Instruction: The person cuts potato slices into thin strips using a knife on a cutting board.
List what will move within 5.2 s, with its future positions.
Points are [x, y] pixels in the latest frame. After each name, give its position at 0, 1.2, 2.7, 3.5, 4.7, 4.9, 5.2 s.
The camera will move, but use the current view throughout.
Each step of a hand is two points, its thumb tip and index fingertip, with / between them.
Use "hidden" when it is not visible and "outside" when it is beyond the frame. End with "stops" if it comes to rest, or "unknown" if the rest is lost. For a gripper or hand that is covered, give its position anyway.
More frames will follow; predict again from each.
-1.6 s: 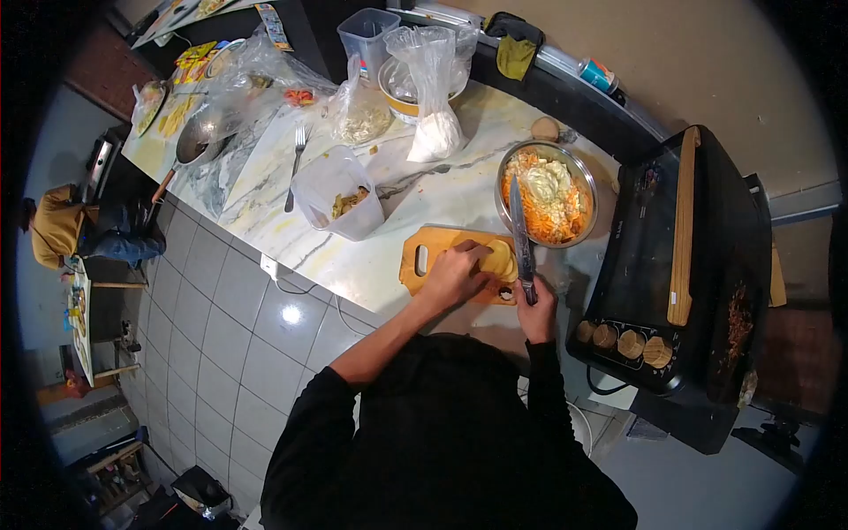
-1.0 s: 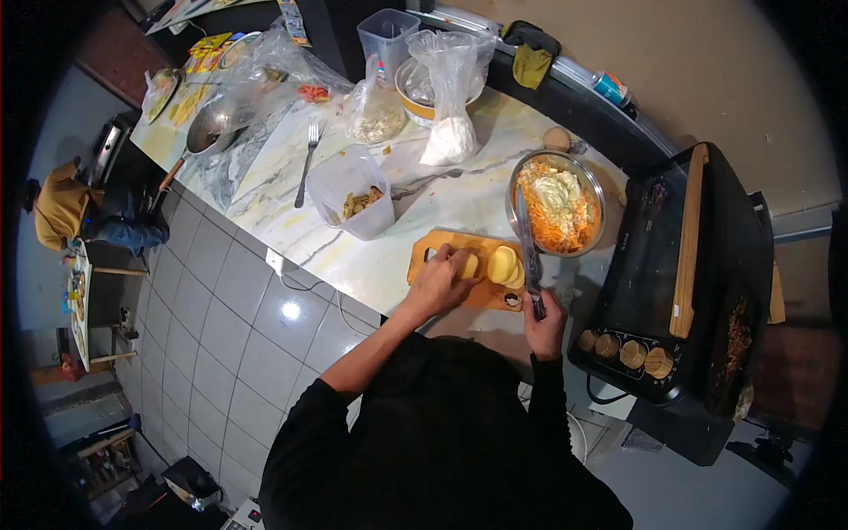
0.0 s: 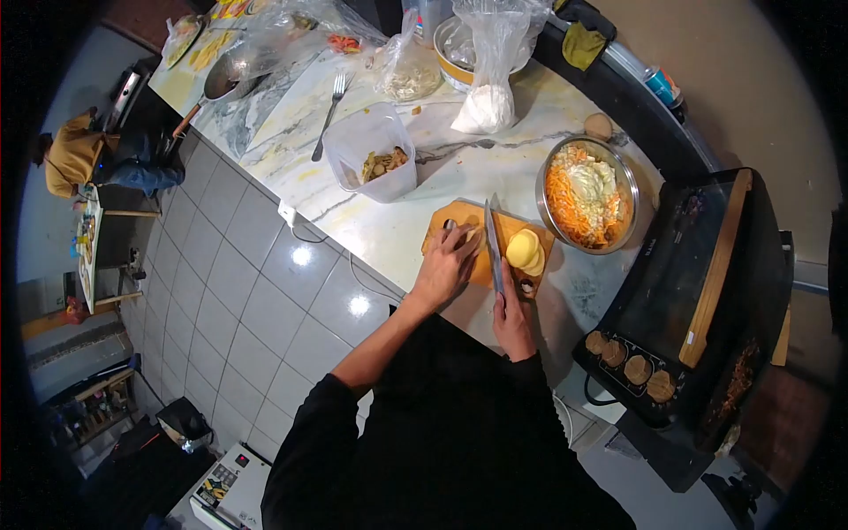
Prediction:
kitchen knife: [494, 254] [487, 242] [491, 266] [484, 247] [490, 273] [486, 267] [482, 257]
right hand: [500, 298]/[508, 258] [484, 299]/[494, 254] [484, 317]/[499, 278] [474, 306]/[487, 266] [479, 321]/[500, 285] [472, 323]/[493, 283] [465, 319]/[489, 276]

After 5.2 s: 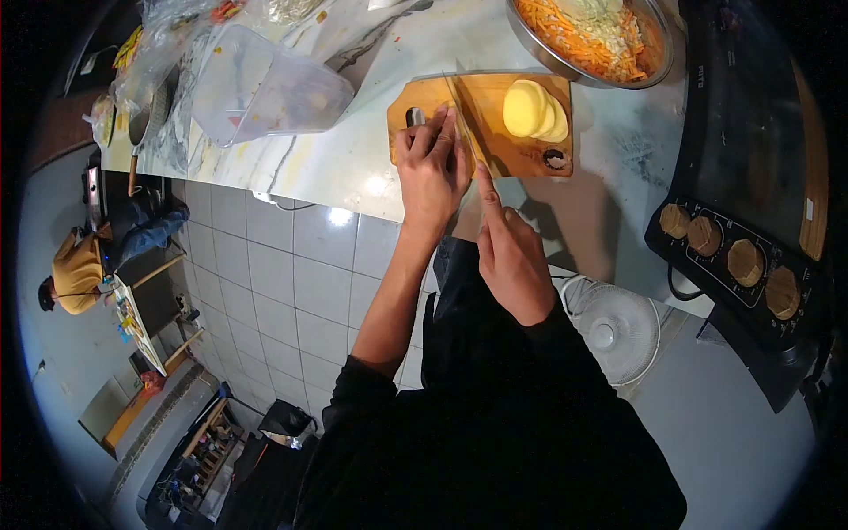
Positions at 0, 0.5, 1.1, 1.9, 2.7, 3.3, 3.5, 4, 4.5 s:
kitchen knife: [470, 140] [470, 136] [458, 119] [490, 168] [487, 171] [508, 170] [506, 179] [495, 187] [480, 164]
right hand: [481, 234]/[488, 163] [492, 234]/[489, 164] [481, 212]/[479, 145] [498, 241]/[506, 224] [495, 240]/[510, 242] [516, 245]/[530, 256] [511, 253]/[525, 264] [506, 265]/[517, 267] [488, 235]/[503, 233]

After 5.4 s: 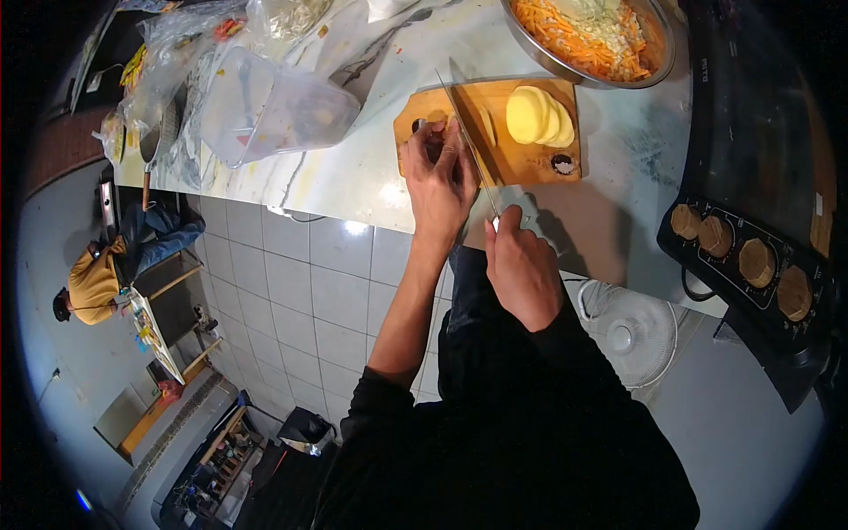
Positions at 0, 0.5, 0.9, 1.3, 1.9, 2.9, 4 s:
kitchen knife: [473, 156] [465, 140] [477, 149] [478, 149] [504, 133] [467, 145] [462, 144]
right hand: [484, 228]/[504, 232] [482, 211]/[504, 213] [498, 225]/[518, 222] [495, 226]/[514, 225] [506, 213]/[521, 225] [484, 220]/[502, 221] [476, 216]/[494, 218]

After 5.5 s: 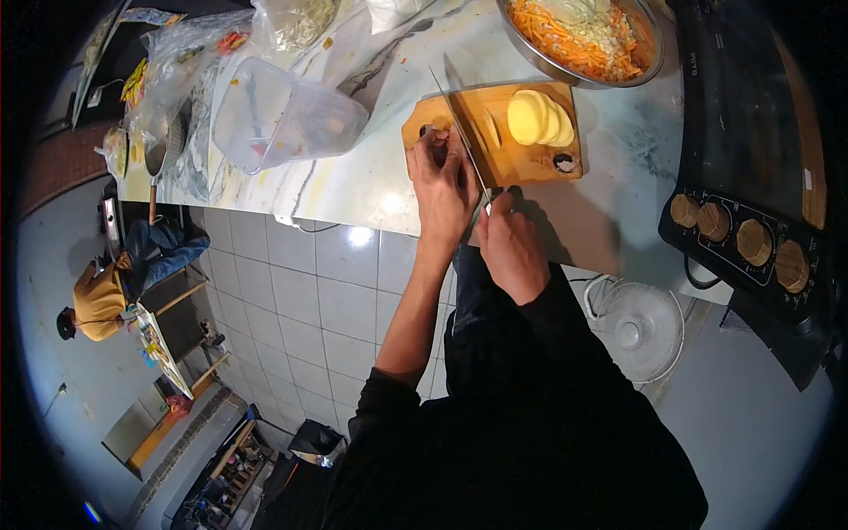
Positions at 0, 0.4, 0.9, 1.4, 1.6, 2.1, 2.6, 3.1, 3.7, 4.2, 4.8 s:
kitchen knife: [464, 139] [464, 136] [475, 144] [461, 139] [459, 140] [487, 154] [494, 152] [518, 141] [486, 159] [484, 160] [525, 177]
left hand: [463, 158]/[461, 131] [464, 158]/[458, 131] [464, 160]/[459, 134] [463, 162]/[457, 135] [463, 163]/[456, 135] [464, 160]/[457, 136] [458, 156]/[449, 136] [460, 153]/[454, 130] [452, 158]/[445, 128] [474, 153]/[465, 136] [436, 94]/[437, 87]
right hand: [482, 214]/[501, 213] [484, 210]/[504, 207] [488, 219]/[507, 216] [483, 215]/[501, 214] [481, 214]/[499, 214] [505, 224]/[523, 221] [521, 222]/[535, 218] [539, 221]/[560, 224] [522, 222]/[534, 212] [528, 226]/[535, 188] [559, 232]/[565, 219]

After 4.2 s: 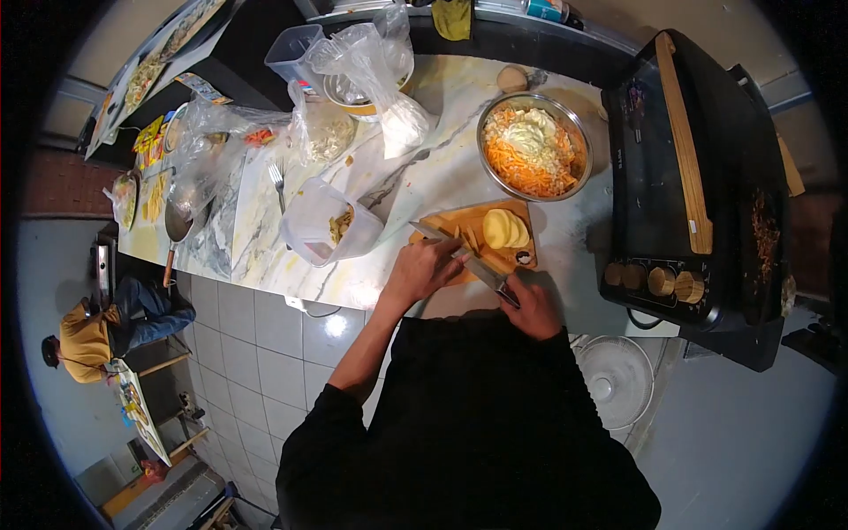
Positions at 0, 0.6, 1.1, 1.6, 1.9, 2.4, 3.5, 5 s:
kitchen knife: [466, 260] [496, 270] [528, 242] [532, 244] [533, 246] [465, 260] [463, 250] [461, 254]
small stack of potato slices: [496, 229] [496, 229] [496, 229] [491, 230] [485, 239] [423, 258] [443, 253] [446, 253]
left hand: [464, 258]/[456, 246] [441, 221]/[440, 214] [503, 250]/[499, 211] [500, 251]/[496, 210] [495, 256]/[493, 227] [432, 260]/[427, 244] [444, 275]/[449, 245] [454, 272]/[448, 248]
right hand: [500, 305]/[503, 277] [522, 305]/[526, 296] [549, 295]/[557, 289] [548, 300]/[556, 294] [546, 298]/[554, 297] [484, 305]/[495, 305] stops

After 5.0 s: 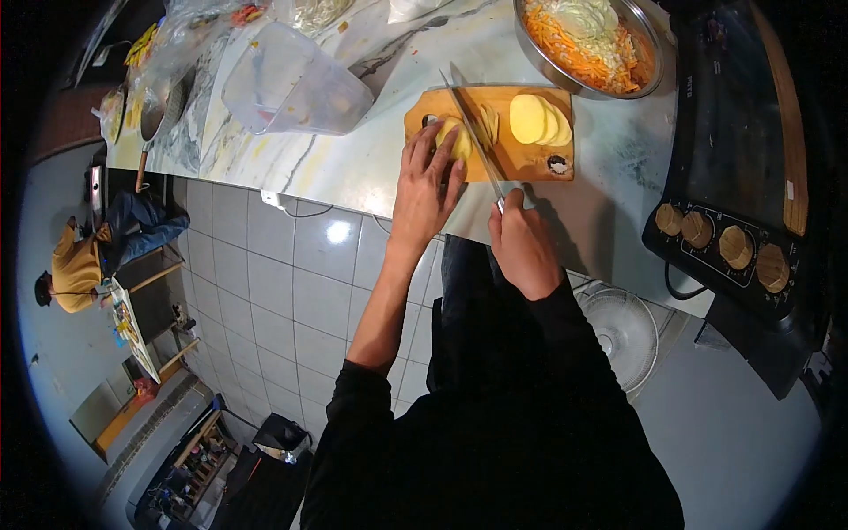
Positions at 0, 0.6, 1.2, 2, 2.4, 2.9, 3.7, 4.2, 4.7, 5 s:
kitchen knife: [474, 143] [478, 145] [471, 136] [475, 138] [468, 129] [465, 133] [465, 130] [465, 126] stops
right hand: [492, 210]/[509, 211] [489, 210]/[507, 205] [481, 208]/[497, 211] [491, 206]/[502, 212] [475, 204]/[492, 208] [471, 205]/[488, 211] [473, 200]/[491, 199] [474, 194]/[490, 192] [464, 198]/[482, 201] [463, 201]/[482, 207]

